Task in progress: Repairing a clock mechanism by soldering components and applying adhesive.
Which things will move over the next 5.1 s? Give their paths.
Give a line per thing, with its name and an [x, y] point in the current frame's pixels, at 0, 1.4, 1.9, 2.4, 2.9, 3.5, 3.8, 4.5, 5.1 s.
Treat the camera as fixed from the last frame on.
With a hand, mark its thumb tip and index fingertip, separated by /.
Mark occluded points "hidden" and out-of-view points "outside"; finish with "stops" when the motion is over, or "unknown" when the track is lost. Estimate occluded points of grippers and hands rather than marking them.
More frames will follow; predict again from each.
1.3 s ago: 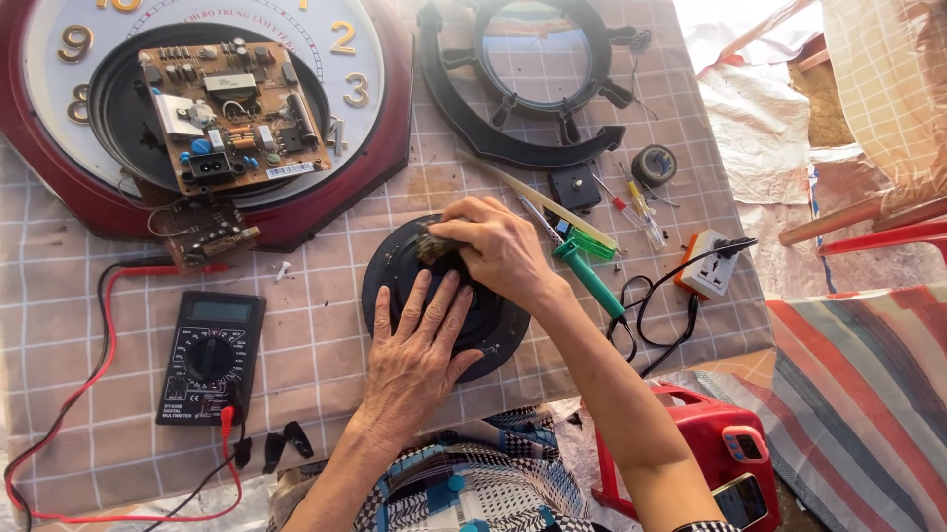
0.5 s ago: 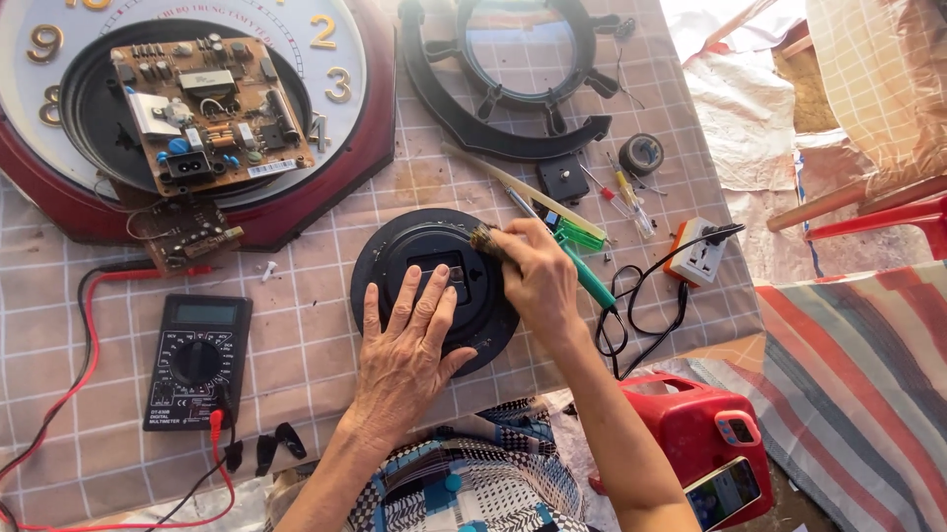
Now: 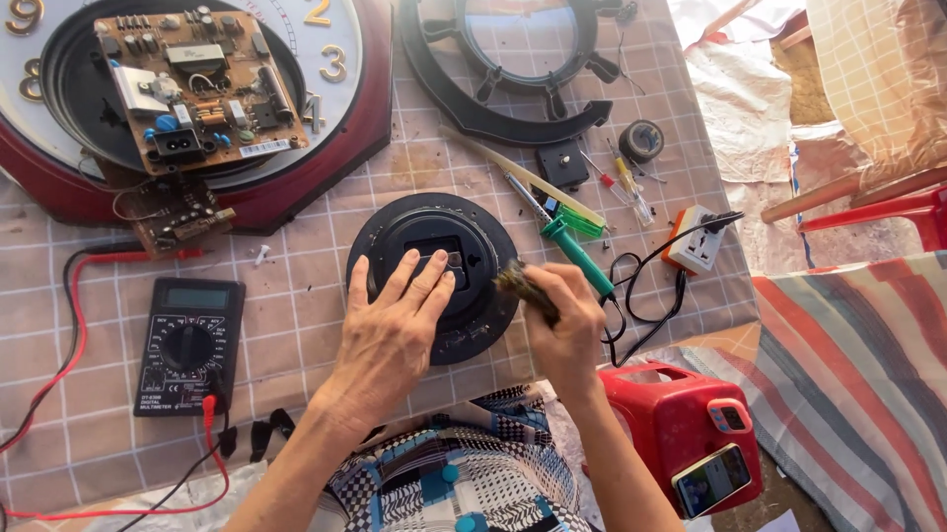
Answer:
dirty dark green rag: [527, 290] [462, 332] [447, 352] [504, 323] [452, 219] [487, 211] [489, 242] [474, 236] [520, 260]
left hand: [439, 312]/[450, 277] [413, 308]/[447, 281] [415, 305]/[447, 281] [401, 308]/[445, 273] [431, 309]/[451, 273] [428, 313]/[453, 272] [425, 314]/[450, 274] [423, 315]/[450, 275] [417, 315]/[448, 274]
right hand: [528, 296]/[522, 274] [460, 344]/[460, 326] [451, 369]/[444, 349] [495, 339]/[491, 312] [476, 222]/[447, 209] [504, 217]/[483, 196] [504, 261]/[494, 238] [495, 248]/[476, 224] [526, 270]/[515, 244]

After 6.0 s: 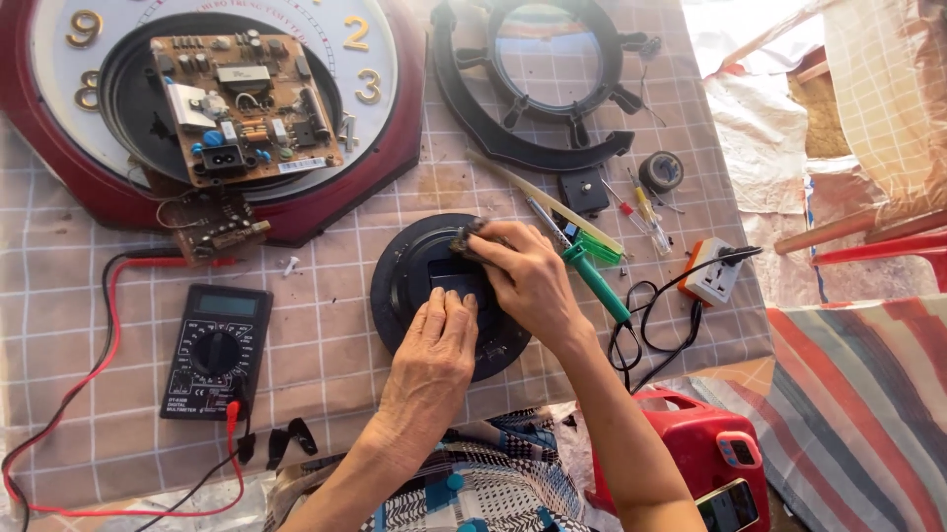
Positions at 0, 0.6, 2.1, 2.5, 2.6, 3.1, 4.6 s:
dirty dark green rag: [466, 241] [513, 274] [412, 397] [371, 364] [356, 352] [300, 309] [435, 354]
left hand: [455, 332]/[471, 295] [452, 331]/[474, 295] [386, 369]/[393, 346] unknown
right hand: [486, 258]/[468, 239] [522, 298]/[515, 276] [491, 422]/[488, 402] [538, 384]/[534, 365] [521, 359]/[536, 300] [477, 349]/[512, 266] [472, 331]/[474, 300]

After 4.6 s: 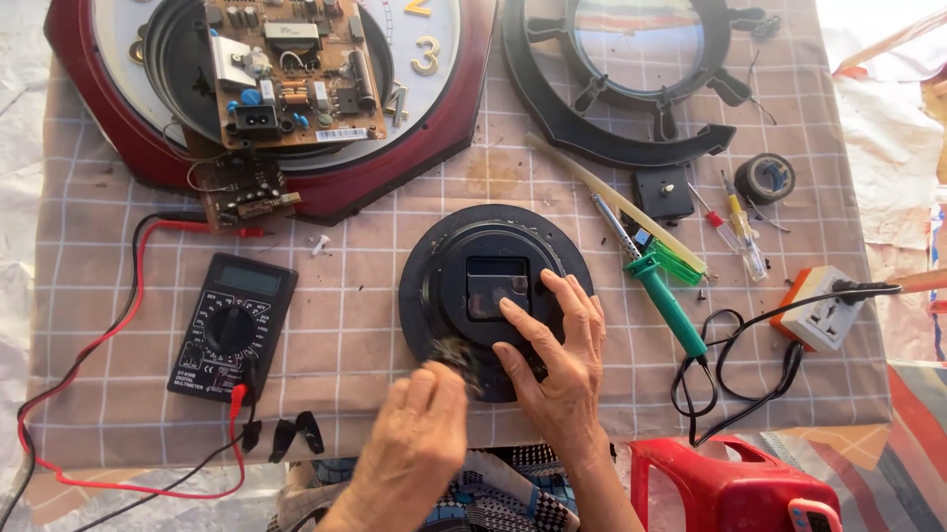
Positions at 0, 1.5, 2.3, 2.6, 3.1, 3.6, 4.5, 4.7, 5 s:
small round black clock: [496, 301] [496, 301] [496, 301] [496, 301] [493, 306] [501, 279] [445, 220] [440, 253] [429, 294]
dirty dark green rag: [454, 361] [534, 377] [575, 415] [649, 389] [623, 374] [643, 343] [660, 354] [639, 350] [633, 331]
left hand: [437, 392]/[450, 370] [507, 308]/[525, 264] [512, 313]/[531, 265] [501, 390]/[491, 284] [496, 411]/[518, 308] [479, 320]/[488, 255] [400, 277]/[394, 217] [393, 308]/[391, 249] [390, 343]/[388, 297]
right hand: [500, 341]/[506, 305] [552, 393]/[541, 367] [609, 438]/[565, 407] [660, 374]/[658, 347] [632, 365]/[627, 341] [655, 332]/[632, 294] [672, 350]/[660, 310] [644, 342]/[644, 311] [625, 338]/[652, 298]

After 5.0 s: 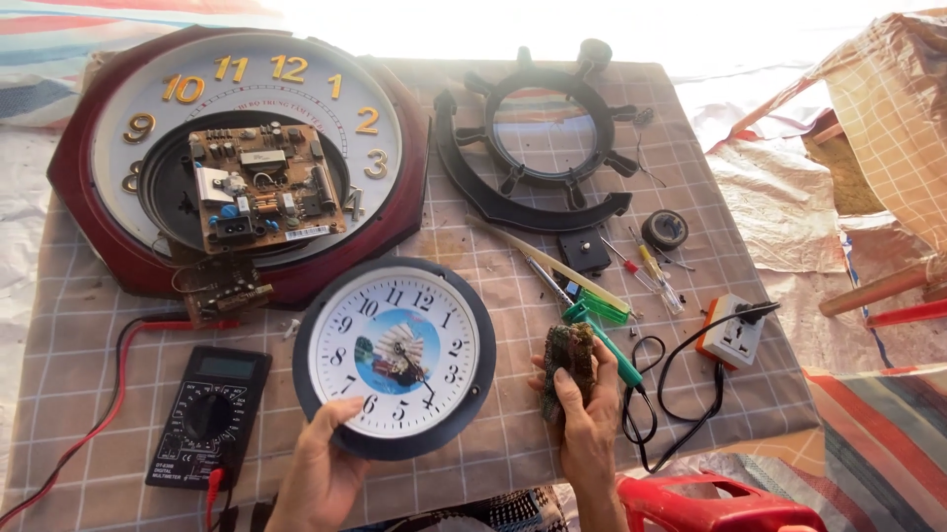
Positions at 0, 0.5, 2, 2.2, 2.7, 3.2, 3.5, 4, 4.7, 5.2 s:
small round black clock: [394, 358] [420, 261] [553, 115] [552, 116] [553, 118] [555, 126] stops
dirty dark green rag: [568, 365] [575, 363] [570, 377] [568, 379] [569, 381] [572, 380] [576, 370] [563, 383] [645, 307] [628, 236]
large brown circuit board: [266, 188] [266, 188] [266, 188] [266, 188] [266, 188] [266, 188] [266, 188] [266, 188] [263, 184] [237, 174]
left hand: [359, 402]/[356, 364] [400, 296]/[383, 260] [550, 93]/[519, 122] [523, 101]/[511, 122] [532, 113]/[504, 121] [547, 159]/[536, 139] [525, 327]/[539, 302] [122, 228]/[126, 210] [223, 163]/[177, 151] [181, 152]/[163, 152]
right hand: [561, 371]/[580, 335] [567, 370]/[589, 337] [569, 380]/[568, 360] [567, 381]/[567, 361] [571, 380]/[569, 362] [567, 382]/[568, 361] [566, 380]/[585, 345] [565, 381]/[576, 362] [641, 313]/[652, 287] [696, 299]/[761, 256]

